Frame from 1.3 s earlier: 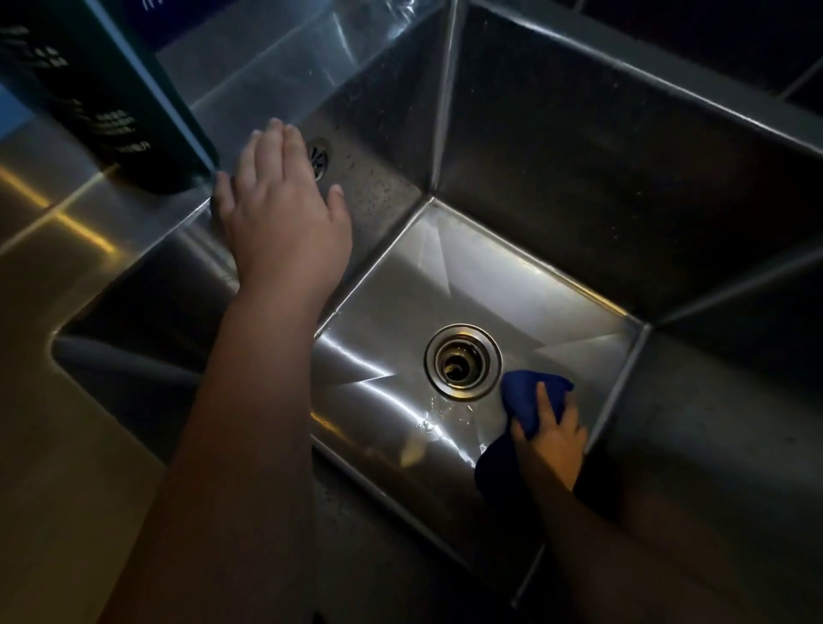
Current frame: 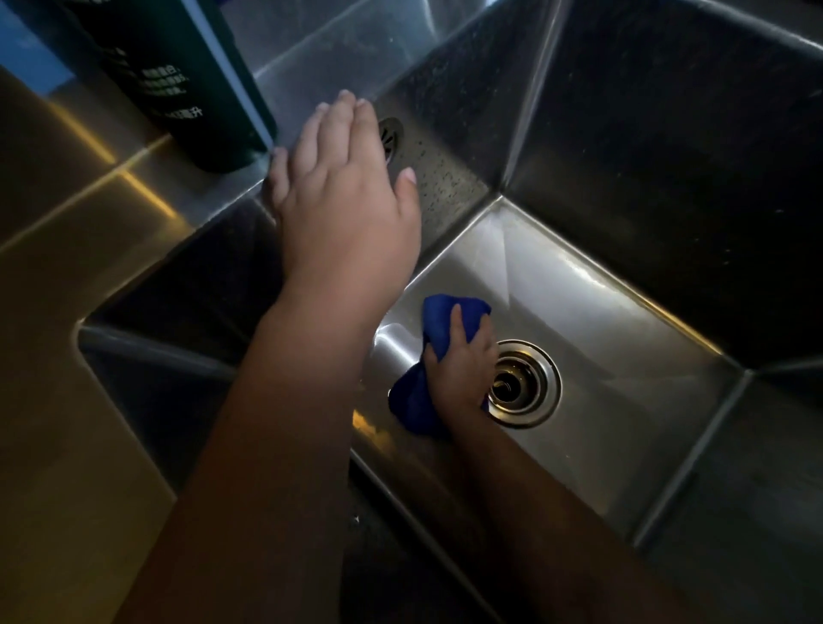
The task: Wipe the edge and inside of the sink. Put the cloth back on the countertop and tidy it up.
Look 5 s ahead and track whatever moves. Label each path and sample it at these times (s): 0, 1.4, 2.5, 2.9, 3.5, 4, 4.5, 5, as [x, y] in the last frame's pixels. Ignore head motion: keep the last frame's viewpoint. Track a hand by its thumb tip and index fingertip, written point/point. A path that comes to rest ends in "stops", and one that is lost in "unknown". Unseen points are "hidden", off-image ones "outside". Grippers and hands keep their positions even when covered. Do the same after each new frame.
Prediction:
blue cleaning cloth: [440, 360] [404, 381] [526, 352] [548, 317] [593, 350] [565, 377] [550, 368] [635, 321]
left hand: [396, 156]/[355, 77] [401, 163]/[357, 92] [398, 179]/[353, 104] [398, 177]/[352, 107] [397, 180]/[354, 108] [398, 181]/[354, 110] [398, 195]/[357, 128] [450, 342]/[375, 302]
right hand: [430, 340]/[463, 301] [374, 385]/[373, 337] [513, 343]/[523, 317] [540, 304]/[547, 260] [587, 330]/[610, 288] [555, 363]/[588, 322] [539, 348]/[562, 293] [609, 279]/[620, 172]

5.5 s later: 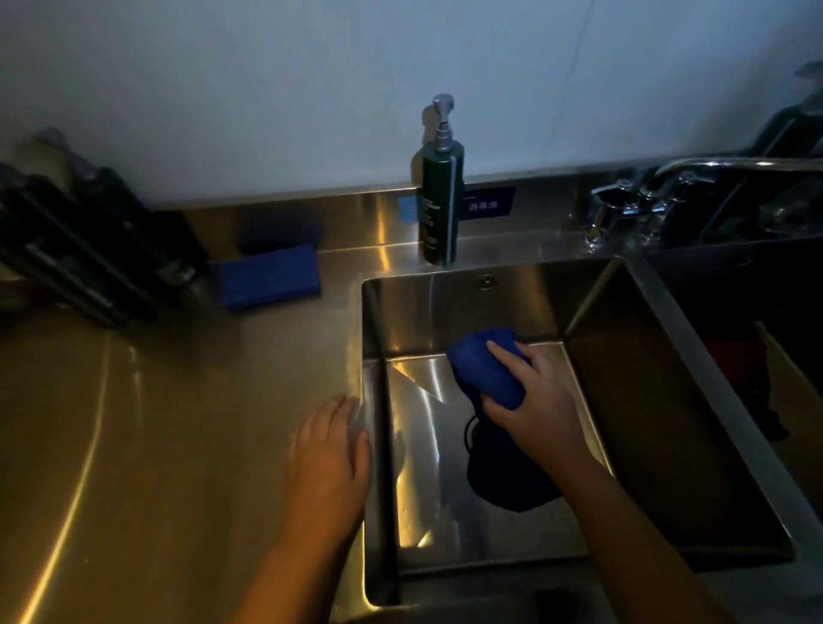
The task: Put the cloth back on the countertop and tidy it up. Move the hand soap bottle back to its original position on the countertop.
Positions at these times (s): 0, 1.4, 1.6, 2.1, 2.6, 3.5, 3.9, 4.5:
blue cleaning cloth: [499, 418] [12, 584] [39, 510] [91, 440] [69, 435] [78, 427] [78, 433] [78, 433]
left hand: [365, 431]/[354, 405] outside outside outside [24, 460]/[53, 427] [41, 461]/[66, 423] outside/[26, 480] outside
right hand: [481, 395]/[492, 336] outside [12, 511]/outside [63, 451]/[30, 420] [85, 461]/[82, 382] [103, 453]/[109, 394] [52, 561]/[98, 499] outside

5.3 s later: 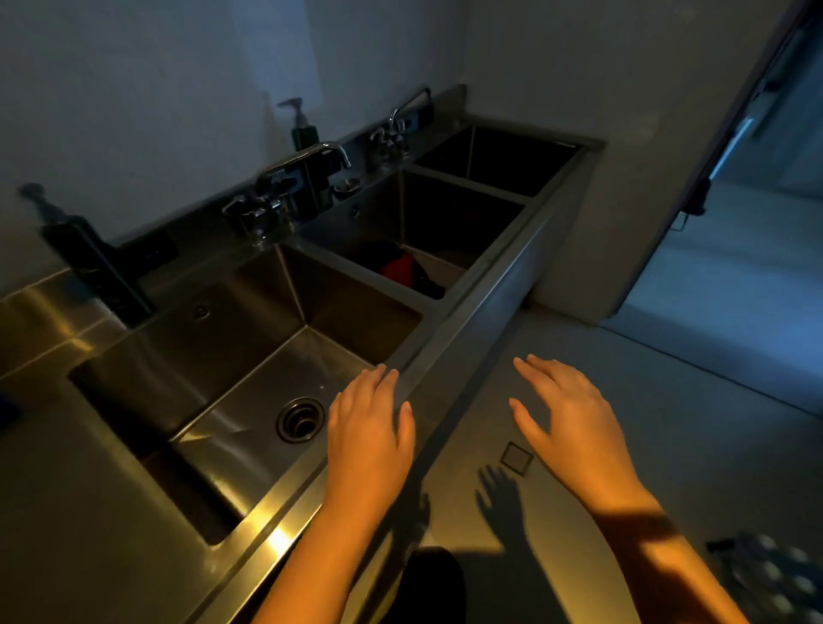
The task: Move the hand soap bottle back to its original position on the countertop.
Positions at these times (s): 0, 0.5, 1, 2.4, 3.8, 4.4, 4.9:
dark green pump soap bottle: [309, 162] [309, 162] [309, 162] [310, 151] [392, 161] [369, 237] [284, 407]
left hand: [403, 405]/[391, 372] [384, 250]/[375, 243] [352, 235]/[338, 226] [332, 146]/[318, 144] [371, 191]/[354, 196] [357, 354]/[328, 360] [318, 585]/[270, 604]
right hand: [513, 409]/[519, 365] [454, 242]/[457, 216] [399, 187]/[392, 168] [305, 139]/[302, 125] [386, 149]/[384, 127] [368, 226]/[356, 184] [276, 398]/[242, 343]

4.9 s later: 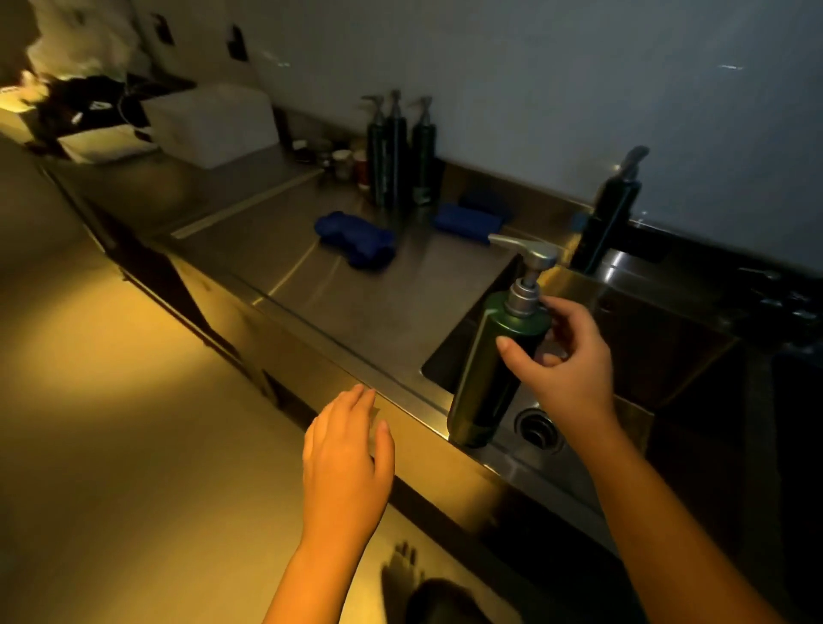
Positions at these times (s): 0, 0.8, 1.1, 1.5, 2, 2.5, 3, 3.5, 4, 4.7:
dark green pump soap bottle: [499, 358] [390, 211] [380, 186] [374, 149] [400, 155] [408, 160] stops
left hand: [380, 425]/[371, 392] [310, 240]/[308, 220] [311, 217]/[314, 216] [319, 170]/[326, 172] [346, 160]/[355, 163] [356, 164]/[364, 169] [356, 162]/[365, 167] [373, 196]/[386, 203] [416, 288]/[433, 278] [519, 266]/[528, 247]
right hand: [499, 342]/[533, 297] [381, 193]/[407, 165] [368, 169]/[395, 146] [366, 132]/[387, 112] [391, 134]/[414, 123] [398, 140]/[420, 132] [398, 146]/[425, 138] [398, 197]/[424, 207] [453, 292]/[484, 301] [582, 255]/[613, 238]

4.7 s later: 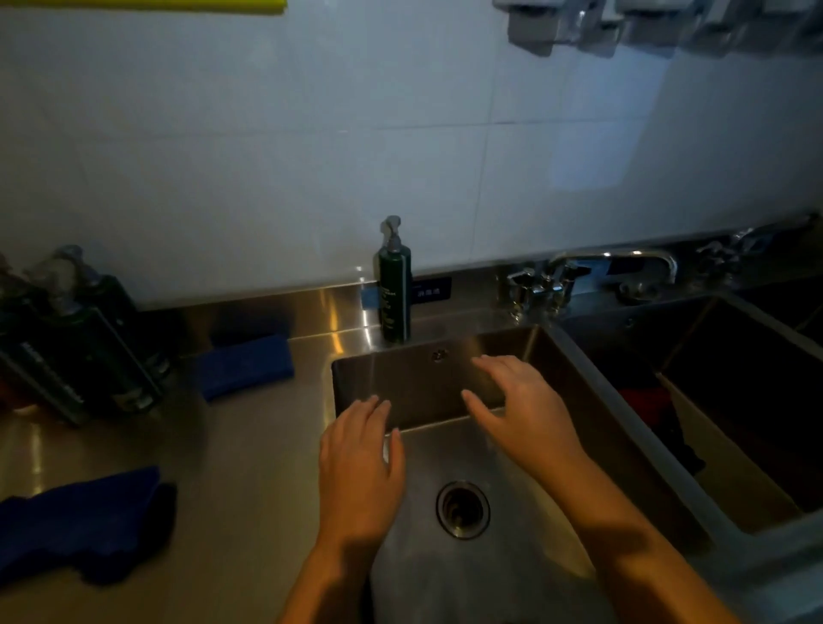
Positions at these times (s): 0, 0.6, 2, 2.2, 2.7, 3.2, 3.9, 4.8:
dark green pump soap bottle with lettering: [395, 288] [395, 288] [388, 368] [370, 410] [160, 541] [1, 536] [73, 389] [83, 385]
left hand: [396, 431]/[386, 399] [360, 349]/[351, 333] [335, 443]/[314, 422] [315, 516]/[291, 496] outside outside outside outside
right hand: [462, 387]/[470, 345] [406, 284]/[419, 256] [379, 346]/[390, 307] [358, 400]/[365, 349] [89, 565]/[131, 466] outside [7, 378]/[53, 334] [19, 375]/[64, 335]

